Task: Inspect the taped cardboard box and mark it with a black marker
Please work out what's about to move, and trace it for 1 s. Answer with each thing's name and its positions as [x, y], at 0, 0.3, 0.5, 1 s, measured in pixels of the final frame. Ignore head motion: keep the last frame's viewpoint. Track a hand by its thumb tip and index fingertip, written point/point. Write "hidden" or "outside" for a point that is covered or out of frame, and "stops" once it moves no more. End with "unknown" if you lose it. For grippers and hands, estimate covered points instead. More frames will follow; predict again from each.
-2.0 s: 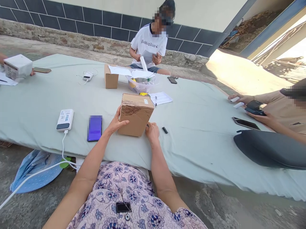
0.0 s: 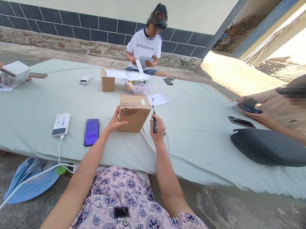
black marker: [154, 122] [149, 127] [148, 127] [146, 127]
left hand: [129, 122]/[120, 104] [126, 121]/[115, 105] [108, 116]/[103, 108] [90, 122]/[86, 119]
right hand: [152, 120]/[151, 116] [152, 130]/[146, 123] stops

